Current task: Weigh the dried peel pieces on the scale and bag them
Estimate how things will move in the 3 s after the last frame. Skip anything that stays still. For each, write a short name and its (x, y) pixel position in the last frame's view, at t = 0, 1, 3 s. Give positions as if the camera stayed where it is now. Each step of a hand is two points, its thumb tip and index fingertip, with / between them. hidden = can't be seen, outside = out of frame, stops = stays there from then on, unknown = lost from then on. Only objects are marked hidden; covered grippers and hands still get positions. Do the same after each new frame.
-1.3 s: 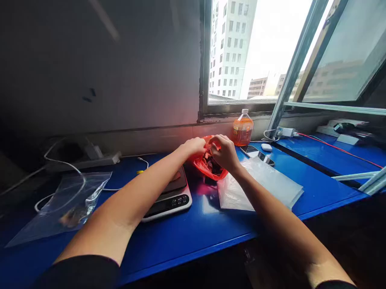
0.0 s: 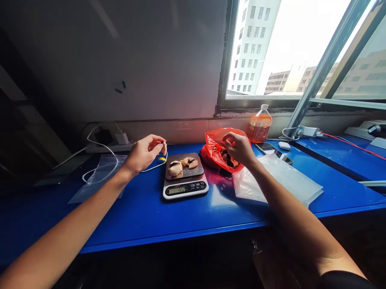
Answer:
thin peel sliver: (164, 149) (166, 162) (228, 138)
left hand: (165, 146)/(166, 144) (166, 158)/(168, 155) (230, 141)/(226, 140)
right hand: (228, 143)/(223, 143) (194, 165)/(190, 166) unknown

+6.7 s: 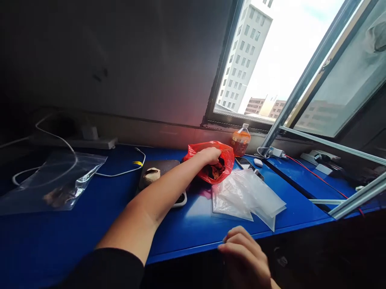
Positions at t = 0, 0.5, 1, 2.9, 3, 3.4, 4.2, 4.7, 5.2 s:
small dark peel piece: hidden hidden hidden hidden hidden (205, 153) (144, 155) (159, 152) (171, 166)

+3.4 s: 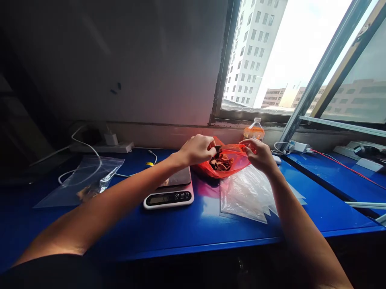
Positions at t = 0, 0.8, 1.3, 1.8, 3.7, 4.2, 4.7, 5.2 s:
small dark peel piece: (214, 150) (157, 154) (170, 151) (182, 164) (175, 174) stops
left hand: (213, 149)/(213, 150) (155, 155)/(156, 155) (168, 152)/(171, 145) (183, 163)/(184, 162) (163, 158)/(165, 158) (165, 162)/(168, 160) stops
right hand: (246, 147)/(241, 145) (238, 150)/(237, 150) (242, 147)/(242, 148) (231, 156)/(229, 156) unknown

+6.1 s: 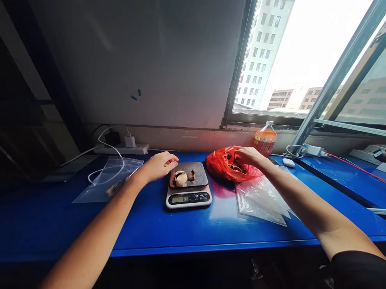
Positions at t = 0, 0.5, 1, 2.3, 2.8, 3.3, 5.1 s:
curved tan peel piece: hidden hidden (244, 156) (198, 175) stops
left hand: (176, 163)/(178, 162) (176, 162)/(178, 161) (176, 164)/(178, 163) (174, 166)/(177, 164) (173, 166)/(176, 165) (174, 167)/(177, 166) (180, 166)/(182, 174)
right hand: (239, 158)/(234, 158) (240, 153)/(240, 155) (246, 158)/(246, 158) (204, 170)/(200, 166) (205, 174)/(200, 173) (210, 168)/(203, 165) (278, 173)/(267, 169)

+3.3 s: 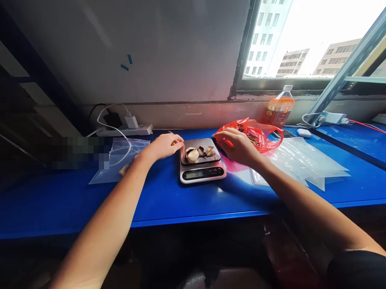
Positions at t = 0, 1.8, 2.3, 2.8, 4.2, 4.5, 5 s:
clear zip bag: hidden (294, 155) (290, 158) hidden (210, 206) (218, 210) (183, 213)
left hand: (181, 144)/(183, 143) (192, 137)/(195, 147) (166, 135)/(168, 139) (205, 159)/(210, 158) (192, 175)/(193, 174) (197, 180)/(185, 182) (176, 164)/(171, 169)
right hand: (220, 141)/(212, 139) (290, 143)/(279, 141) (291, 141)/(284, 137) unknown

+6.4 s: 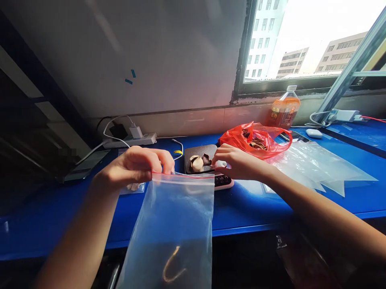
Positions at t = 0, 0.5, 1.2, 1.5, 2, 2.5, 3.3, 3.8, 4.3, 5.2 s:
clear zip bag: (174, 237) (181, 236) (156, 243) (143, 245) (166, 239) (171, 234) (194, 192) (201, 189) (225, 215) (221, 211)
large round pale peel piece: (197, 163) (197, 163) (197, 163) (197, 163) (200, 167) (195, 181) (196, 190) (203, 186) (227, 203) (224, 201)
small dark peel piece: (207, 160) (211, 161) (187, 203) (180, 223) (186, 229) (186, 237) (203, 206) (213, 201) hidden hidden
curved tan peel piece: (173, 267) (184, 253) (151, 255) (137, 253) (164, 249) (168, 246) (195, 209) (203, 204) (227, 225) (223, 222)
left hand: (154, 180)/(156, 186) (173, 179)/(171, 185) (176, 186)/(175, 191) (170, 184)/(170, 189) (177, 180)/(177, 184) (183, 178)/(182, 182) (181, 158)/(183, 151) (184, 159)/(183, 150) (207, 172)/(205, 164) (202, 171)/(201, 176)
right hand: (215, 170)/(211, 168) (215, 165)/(212, 166) (204, 195)/(193, 193) (200, 212)/(191, 209) (199, 171)/(194, 166) (199, 172)/(191, 171) (214, 162)/(208, 155) (217, 160)/(212, 155) (212, 173)/(205, 166) (210, 169)/(207, 161)

